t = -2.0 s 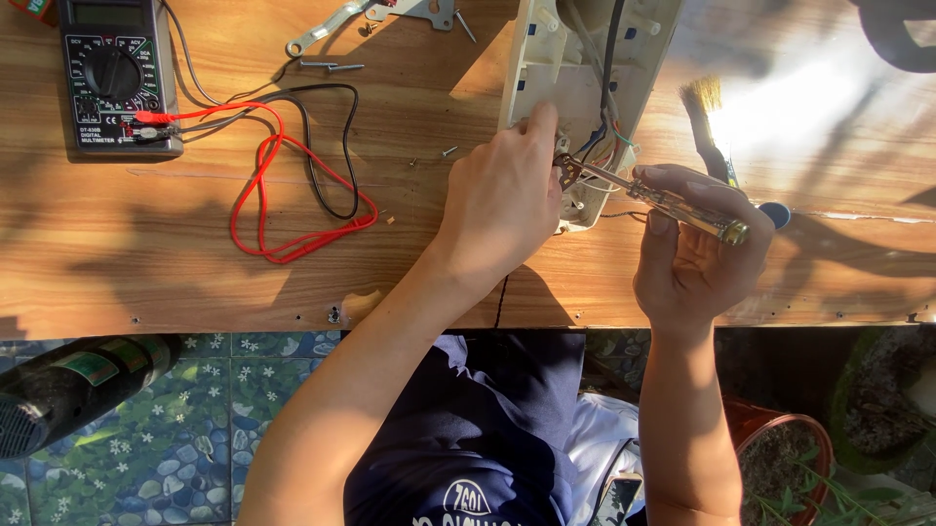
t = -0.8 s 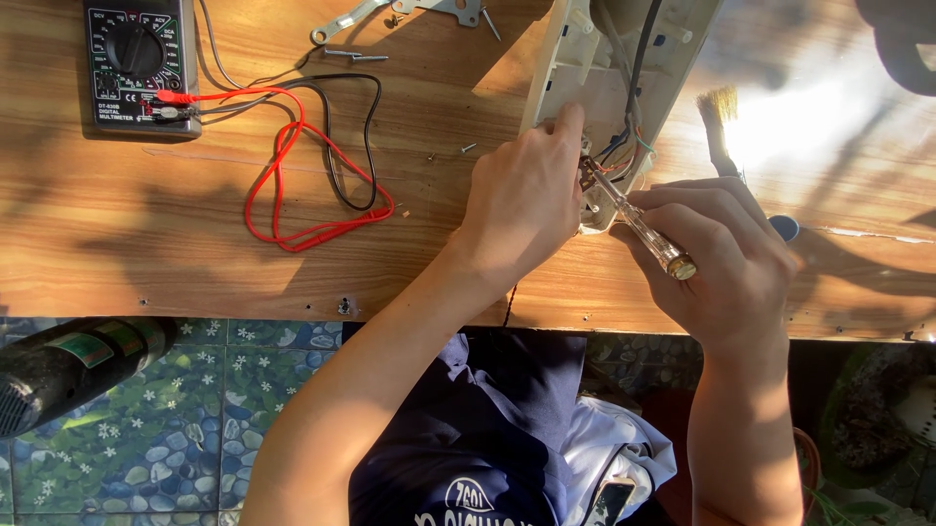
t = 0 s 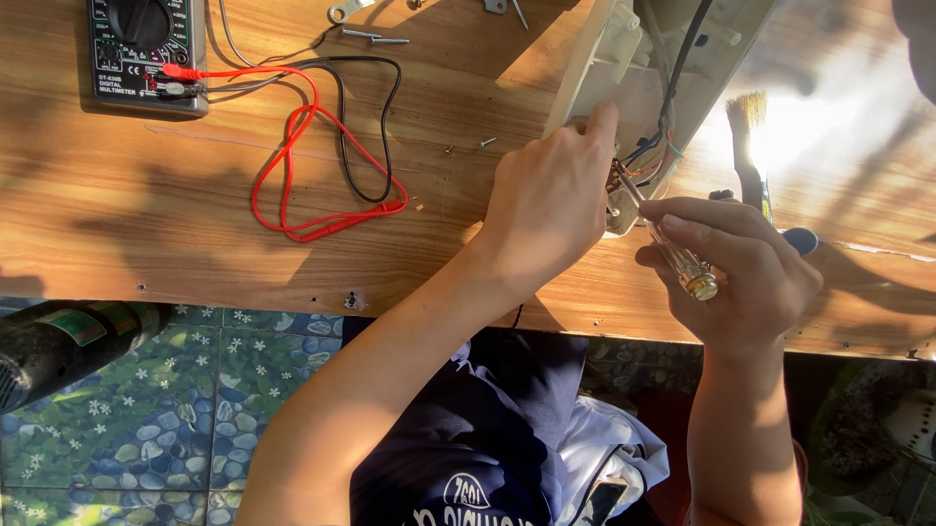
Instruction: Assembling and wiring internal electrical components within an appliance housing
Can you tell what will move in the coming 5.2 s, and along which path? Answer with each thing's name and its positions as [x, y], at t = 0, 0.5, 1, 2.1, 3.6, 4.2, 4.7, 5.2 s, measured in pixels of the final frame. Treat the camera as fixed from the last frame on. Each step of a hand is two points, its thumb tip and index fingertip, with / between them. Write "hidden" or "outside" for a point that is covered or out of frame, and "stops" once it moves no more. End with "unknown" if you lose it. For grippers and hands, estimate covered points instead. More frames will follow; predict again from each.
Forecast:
clear-handled screwdriver: [665, 241] [662, 219] [675, 226] [691, 232] [706, 218] [684, 236] [685, 225] [677, 219]
cream plastic fan housing: [655, 76] [656, 71] [658, 71] [668, 61] [688, 27] [682, 32] stops
right hand: [644, 236]/[675, 228] [660, 235]/[702, 225] [651, 227]/[721, 236] [666, 233]/[684, 235] [667, 188]/[702, 204] [657, 237]/[672, 220] [643, 214]/[672, 198] [646, 226]/[679, 200]

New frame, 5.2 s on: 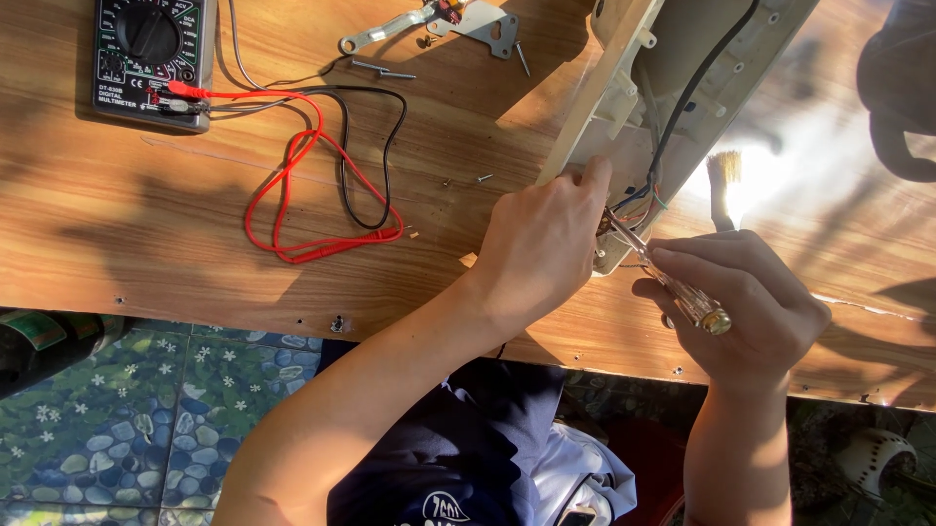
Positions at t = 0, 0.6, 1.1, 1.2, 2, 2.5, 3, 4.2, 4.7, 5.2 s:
clear-handled screwdriver: [663, 273] [677, 264] [658, 285] [654, 283] [682, 274] [682, 267] [668, 258] [687, 274] [661, 274] [663, 271]
cream plastic fan housing: [670, 99] [670, 102] [664, 106] [663, 106] [663, 137] [654, 139] [649, 136] [652, 138] [648, 143] [647, 150]
left hand: [573, 227]/[588, 202] [569, 228]/[589, 201] [564, 222]/[590, 203] [566, 224]/[589, 201] [624, 234]/[642, 232] [657, 258]/[625, 243] [658, 269]/[635, 241] [672, 246]/[633, 237] [645, 253]/[644, 249] [658, 275]/[625, 256]
right hand: [633, 276]/[665, 256] [679, 270]/[671, 245] [637, 270]/[647, 262] [624, 280]/[656, 262] [648, 258]/[683, 266] [711, 289]/[712, 253] [656, 276]/[712, 259] [691, 279]/[688, 255] [643, 296]/[703, 276] [688, 289]/[690, 272]

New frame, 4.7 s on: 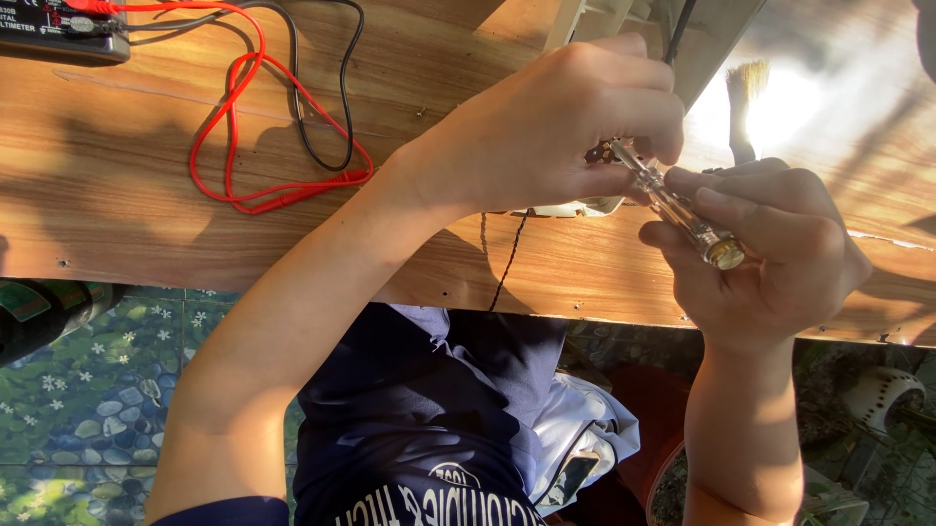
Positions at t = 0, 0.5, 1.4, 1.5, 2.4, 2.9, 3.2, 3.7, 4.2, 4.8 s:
clear-handled screwdriver: [667, 202] [670, 200] [665, 205] [665, 207] [678, 226] [685, 223] [679, 199] [690, 197] [845, 255] [727, 182]
cream plastic fan housing: [654, 32] [651, 42] [660, 34] [658, 32] [674, 18] [681, 13] [678, 9] [677, 8] [685, 43] [691, 24]
round brown switch with black pull cord: [601, 152] [593, 149] [596, 145] [594, 149] [591, 144] [603, 144] [607, 138] [606, 136] [618, 177] [611, 150]
left hand: [648, 177]/[646, 170] [663, 203]/[623, 181] [636, 191]/[618, 179] [637, 194]/[615, 184] [642, 200]/[619, 192] [668, 195]/[629, 178] [647, 182]/[612, 160] [645, 189]/[630, 174] [419, 129]/[418, 123] [511, 249]/[494, 254]
right hand: [645, 230]/[718, 201] [699, 219]/[702, 199] [652, 222]/[683, 197] [653, 229]/[687, 201] [661, 210]/[672, 200] [719, 204]/[679, 205] [693, 192]/[697, 180] [695, 188]/[702, 175] [919, 302]/[917, 252] [702, 129]/[740, 108]

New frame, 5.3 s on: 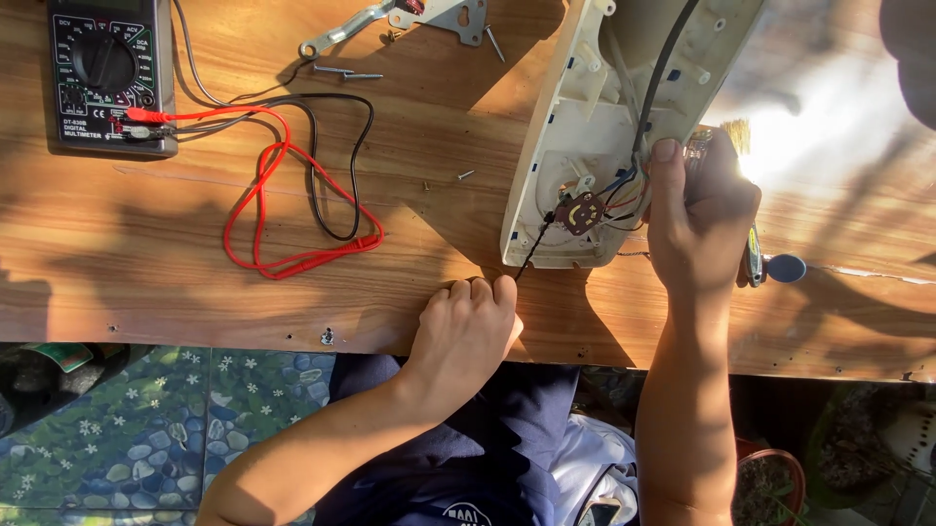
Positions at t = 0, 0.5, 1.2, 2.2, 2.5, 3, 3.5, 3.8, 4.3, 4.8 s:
clear-handled screwdriver: [696, 153] [695, 156] [693, 155] [691, 167] [691, 168] [711, 190] [666, 230] [665, 226] [664, 223] [658, 232]
cream plastic fan housing: [622, 102] [625, 96] [624, 91] [621, 81] [620, 80] [637, 85] [635, 115] [634, 128] [633, 136] [641, 125]
round brown switch with black pull cord: [581, 212] [578, 211] [575, 212] [564, 216] [563, 216] [577, 217] [593, 214] [598, 215] [597, 216] [608, 211]
left hand: [496, 311]/[492, 313] [502, 315]/[497, 320] [514, 316]/[502, 335] [509, 189]/[514, 231] [521, 186]/[524, 224] [505, 218]/[536, 215] [575, 223]/[534, 114] [574, 214]/[557, 137] [571, 214]/[552, 147] [583, 224]/[562, 141]
right hand: [674, 141]/[665, 166] [679, 146]/[664, 149] [670, 144]/[667, 188] [668, 150]/[662, 186] [667, 152]/[661, 183] [689, 163]/[685, 150] [605, 213]/[635, 192] [599, 213]/[666, 233] [594, 213]/[645, 217] [592, 220]/[632, 188]

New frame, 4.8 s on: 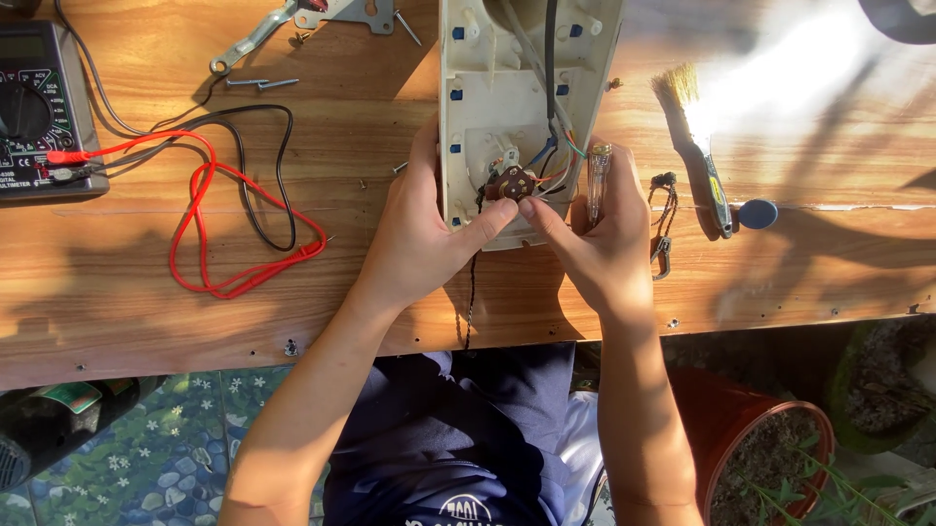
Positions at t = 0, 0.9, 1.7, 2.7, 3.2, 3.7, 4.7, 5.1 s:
clear-handled screwdriver: [595, 197] [601, 223] [564, 227] [570, 196] [566, 199] [563, 206] [558, 240] [563, 241]
cream plastic fan housing: [524, 91] [522, 97] [519, 107] [515, 107] [517, 119] [517, 127] [523, 86] [520, 78]
round brown switch with black pull cord: [513, 186] [557, 167] [572, 169] [498, 171] [528, 175] [528, 197] [426, 193] [403, 185]
left hand: [510, 202]/[478, 120] [519, 192]/[481, 128] [522, 188]/[485, 116] [502, 207]/[456, 101] [500, 191]/[476, 137] [501, 194]/[478, 149] [477, 191]/[461, 133] [466, 188]/[457, 139]
right hand: [526, 196]/[564, 157] [570, 190]/[577, 185] [593, 221]/[550, 199] [530, 191]/[575, 209] [524, 194]/[573, 204] [519, 203]/[538, 177] stops

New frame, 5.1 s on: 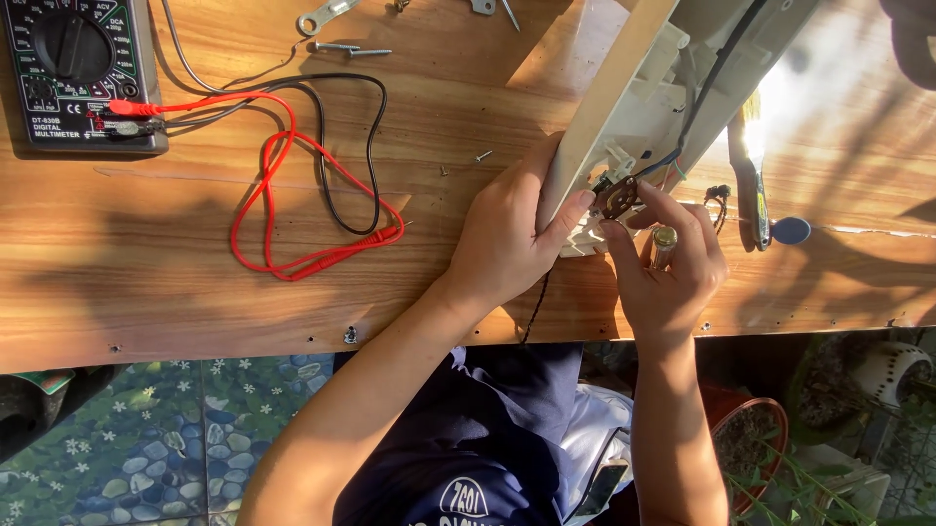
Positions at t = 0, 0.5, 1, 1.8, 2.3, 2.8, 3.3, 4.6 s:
clear-handled screwdriver: [661, 253] [667, 259] [692, 263] [700, 257] [693, 300] [656, 291] [655, 312] [657, 308]
cream plastic fan housing: [665, 91] [687, 97] [742, 63] [740, 66] [652, 108] [553, 126] [524, 134] [514, 140]
round brown switch with black pull cord: [619, 199] [705, 188] hidden hidden [730, 233] [730, 233] [680, 232] hidden
left hand: [585, 194]/[572, 142] [607, 202]/[591, 151] [655, 258]/[634, 154] [646, 261]/[626, 159] [554, 253]/[541, 179] [532, 274]/[523, 197] [597, 282]/[561, 238] [565, 248]/[561, 275]
right hand: [611, 214]/[647, 189] [622, 218]/[655, 193] [662, 231]/[674, 205] [656, 232]/[667, 215] [659, 280]/[665, 261] [610, 274]/[612, 254] [599, 290]/[616, 279] [595, 288]/[613, 278]

